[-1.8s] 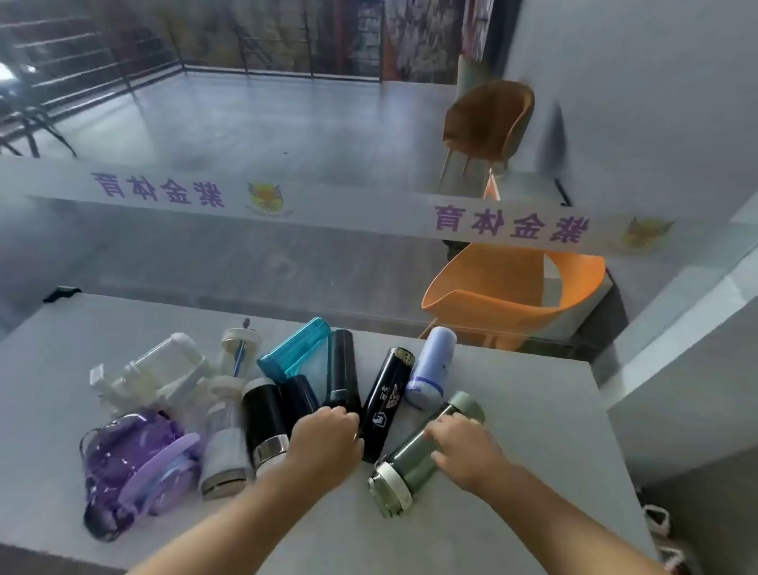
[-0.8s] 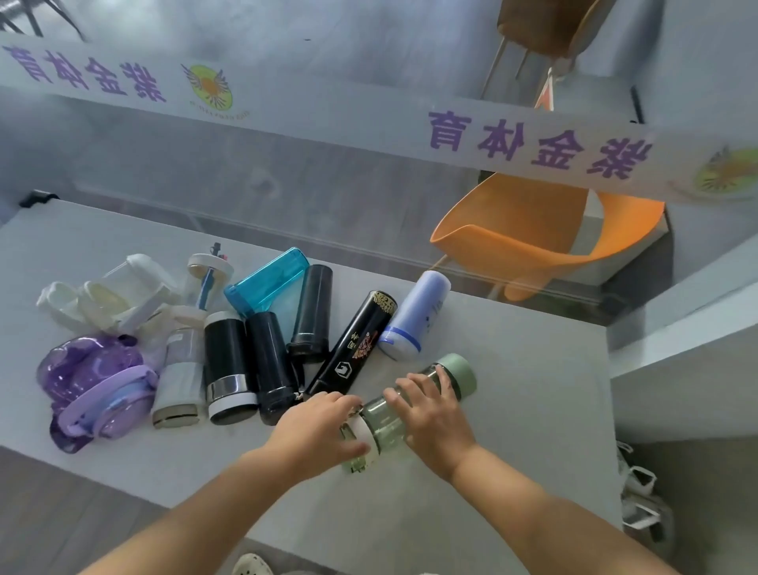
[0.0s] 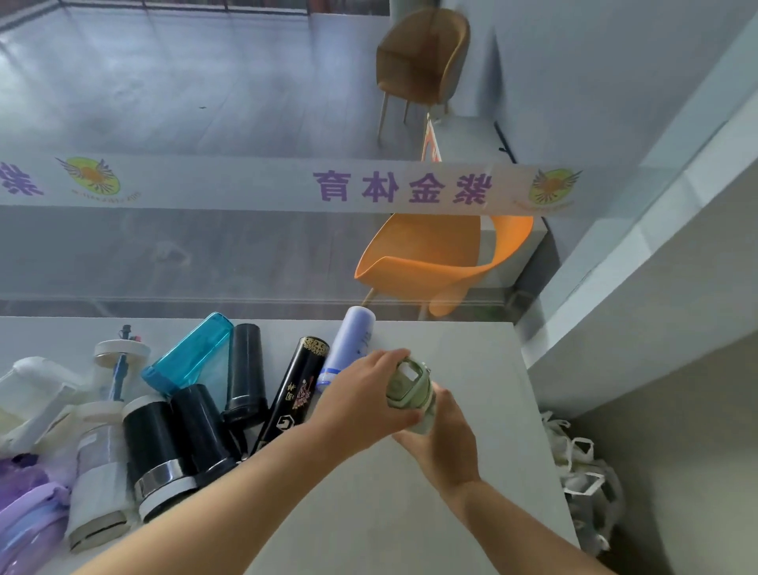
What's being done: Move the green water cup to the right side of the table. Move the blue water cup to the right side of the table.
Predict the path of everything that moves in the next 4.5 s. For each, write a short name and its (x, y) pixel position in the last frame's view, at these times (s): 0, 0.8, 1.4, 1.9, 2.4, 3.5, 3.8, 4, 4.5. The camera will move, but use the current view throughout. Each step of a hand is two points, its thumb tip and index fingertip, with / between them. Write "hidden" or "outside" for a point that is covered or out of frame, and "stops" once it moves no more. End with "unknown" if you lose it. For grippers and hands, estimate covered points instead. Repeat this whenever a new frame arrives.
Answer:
green water bottle: (411, 394) (436, 433) (435, 432) (435, 432) (425, 435) (458, 430) stops
pale blue bottle: (348, 346) (348, 346) (368, 358) (370, 368) (372, 401) (341, 414) (357, 409) (356, 410) (367, 405)
black thermos with gold pattern: (294, 392) (294, 392) (294, 392) (294, 392) (294, 392) (314, 402) (297, 388) (288, 392) (324, 413)
left hand: (423, 407)/(414, 346) (357, 401)/(354, 350) (371, 412)/(365, 368) (355, 408)/(345, 363) (371, 423)/(364, 369) (290, 471)/(272, 444) (264, 416)/(236, 372) (278, 406)/(251, 353) (319, 436)/(304, 379)
right hand: (385, 426)/(415, 386) (419, 471)/(462, 442) (453, 494)/(478, 460) (476, 450)/(494, 427) (435, 411)/(447, 390) (338, 424)/(333, 418) (347, 444)/(336, 415) (344, 437)/(336, 412) (350, 443)/(341, 408)

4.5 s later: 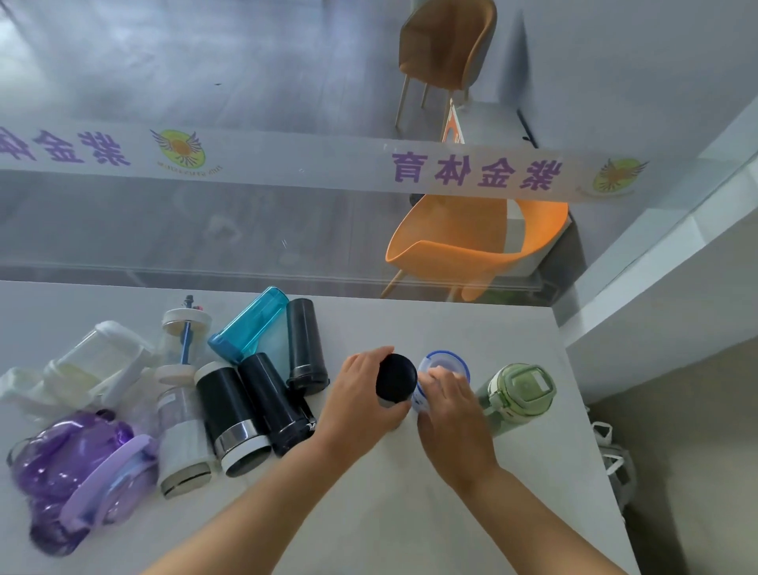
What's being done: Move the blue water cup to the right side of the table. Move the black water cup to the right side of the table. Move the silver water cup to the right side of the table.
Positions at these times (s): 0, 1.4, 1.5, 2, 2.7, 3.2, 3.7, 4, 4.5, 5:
dark bottle with wrist strap: (276, 402) (267, 402) (270, 409) (281, 446) (347, 449) (331, 449) (336, 445) (335, 445) stops
dark gray flip-lid bottle: (304, 345) (304, 345) (304, 345) (304, 345) (304, 345) (296, 338) (299, 346) (323, 374) (330, 378) (328, 381)
left hand: (409, 397)/(392, 346) (168, 427)/(177, 409) (170, 420)/(181, 405) (248, 439)/(272, 408) (305, 484)/(334, 427) (286, 388)/(324, 367) (287, 396)/(316, 371) (312, 398)/(318, 344) (323, 404)/(323, 345) (212, 354)/(214, 332)
right hand: (429, 406)/(419, 375) (257, 450)/(290, 406) (264, 456)/(293, 414) (267, 478)/(308, 423) (317, 461)/(346, 428) (350, 449)/(357, 428) (354, 446)/(349, 430) (355, 444)/(348, 431) (354, 445)/(347, 432) (230, 448)/(231, 430)

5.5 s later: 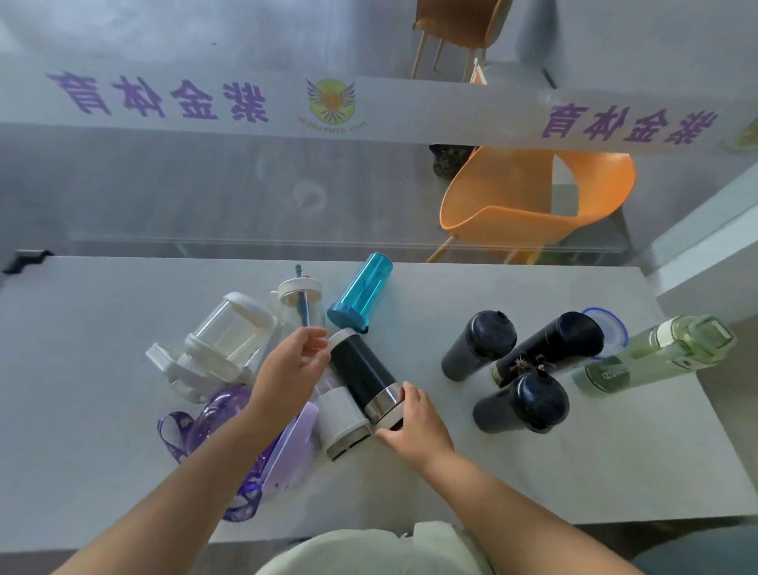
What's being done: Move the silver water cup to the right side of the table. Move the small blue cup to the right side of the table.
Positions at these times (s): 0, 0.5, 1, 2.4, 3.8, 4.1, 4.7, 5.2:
black thermos with silver band: (366, 378) (400, 386) (434, 383) (440, 384) (451, 386) stops
teal transparent bottle: (360, 292) (360, 292) (360, 292) (382, 322) (423, 334) stops
clear white jug with handle: (217, 346) (217, 346) (217, 346) (217, 346) (217, 346) (217, 346) (238, 341) (172, 331)
left hand: (328, 353)/(326, 335) (381, 406)/(395, 351) (438, 417)/(439, 358) (360, 337)/(358, 308) (279, 374)/(274, 318) (215, 464)/(199, 415) (147, 360)/(155, 339) (82, 299)/(77, 292)
right hand: (375, 426)/(401, 380) (402, 414)/(433, 357) (427, 402)/(445, 368) (460, 363)/(450, 359) (378, 387)/(371, 387) (336, 440)/(313, 418) (220, 385)/(202, 366) (176, 375)/(167, 346)

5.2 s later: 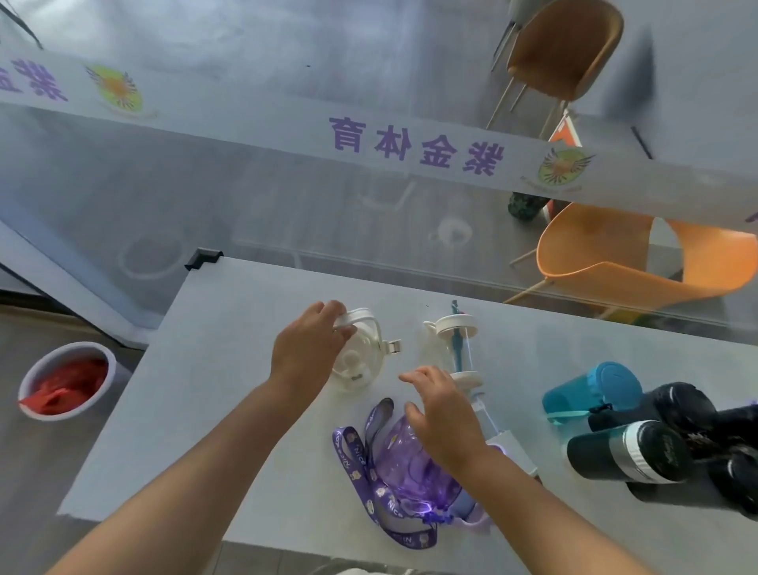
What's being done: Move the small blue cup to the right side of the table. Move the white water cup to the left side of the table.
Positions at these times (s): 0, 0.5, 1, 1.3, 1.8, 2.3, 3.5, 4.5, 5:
clear white jug with handle: (358, 350) (297, 329) (286, 331) stops
purple bottle with lanyard: (423, 472) (423, 472) (423, 472) (434, 470) (417, 459) (376, 416) (369, 404) (361, 397) (361, 397)
clear bottle with gray-white lid: (502, 445) (502, 445) (502, 445) (502, 445) (502, 445) (502, 445) (460, 439) (446, 427) (446, 427)
left hand: (348, 321)/(339, 313) (284, 293)/(269, 291) (349, 349)/(344, 323) (396, 396)/(394, 374) (413, 410)/(409, 391) (387, 403)/(382, 398) (393, 415)/(392, 372) (420, 373)/(413, 342) (415, 345)/(407, 323)
right hand: (409, 402)/(400, 372) (381, 395)/(371, 376) (462, 427)/(448, 414) (494, 494)/(482, 472) (448, 452)/(439, 436) (389, 403)/(387, 388) (468, 466)/(507, 412) (472, 373)/(499, 348) (443, 323)/(467, 312)

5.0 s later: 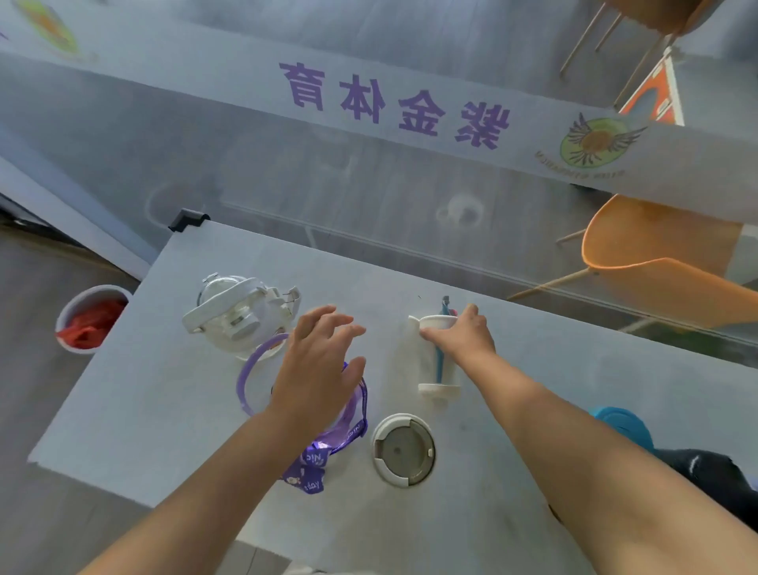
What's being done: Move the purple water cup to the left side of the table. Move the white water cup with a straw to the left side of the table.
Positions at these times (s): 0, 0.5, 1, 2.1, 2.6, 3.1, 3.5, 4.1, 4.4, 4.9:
clear white jug with handle: (240, 315) (240, 315) (240, 315) (240, 315) (216, 303) (198, 246) (201, 243) (178, 236) stops
purple bottle with lanyard: (314, 405) (314, 405) (314, 405) (314, 405) (314, 405) (314, 405) (314, 405) (314, 405) (310, 402) (297, 396)
white cup with blue straw: (438, 353) (440, 349) (448, 378) (442, 372) stops
left hand: (364, 360)/(358, 332) (394, 367)/(400, 340) (403, 382)/(413, 353) (191, 353)/(155, 306) (136, 267)/(142, 260) (154, 250)/(139, 197) (165, 251)/(142, 195) (157, 256)/(109, 198) (228, 356)/(233, 324) (253, 328)/(265, 312)
right hand: (420, 327)/(455, 315) (424, 364)/(462, 311) (431, 409)/(466, 346) (289, 323)/(284, 296) (203, 274)/(220, 277) (172, 214)/(184, 222) (180, 209)/(187, 212) (253, 282)/(256, 265) (273, 369)/(284, 330) (265, 425)/(259, 324)

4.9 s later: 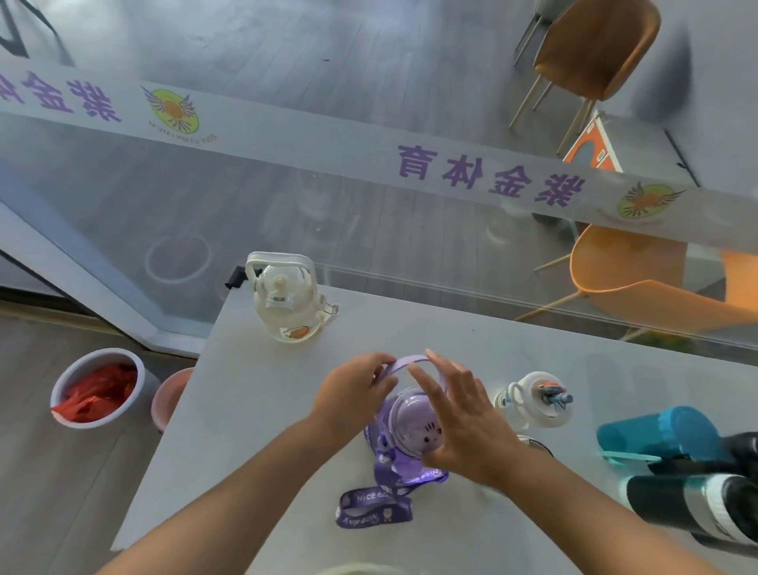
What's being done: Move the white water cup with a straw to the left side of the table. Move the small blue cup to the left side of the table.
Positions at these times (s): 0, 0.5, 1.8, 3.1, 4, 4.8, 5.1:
purple bottle with lanyard: (411, 433) (411, 428) (371, 311) (367, 320) stops
clear bottle with gray-white lid: (531, 453) (531, 453) (531, 453) (531, 453) (531, 453) (519, 469) (507, 462)
left hand: (393, 370)/(394, 355) (373, 374)/(372, 358) (289, 318)/(289, 290) (278, 320)/(279, 276) (275, 312)/(278, 274) (527, 491)/(547, 428) (533, 492)/(540, 427)
right hand: (418, 459)/(410, 366) (402, 371)/(408, 360) (367, 270)/(377, 266) (340, 319)/(365, 266) (379, 350)/(396, 292) (543, 418)/(553, 366) (544, 425)/(540, 362)

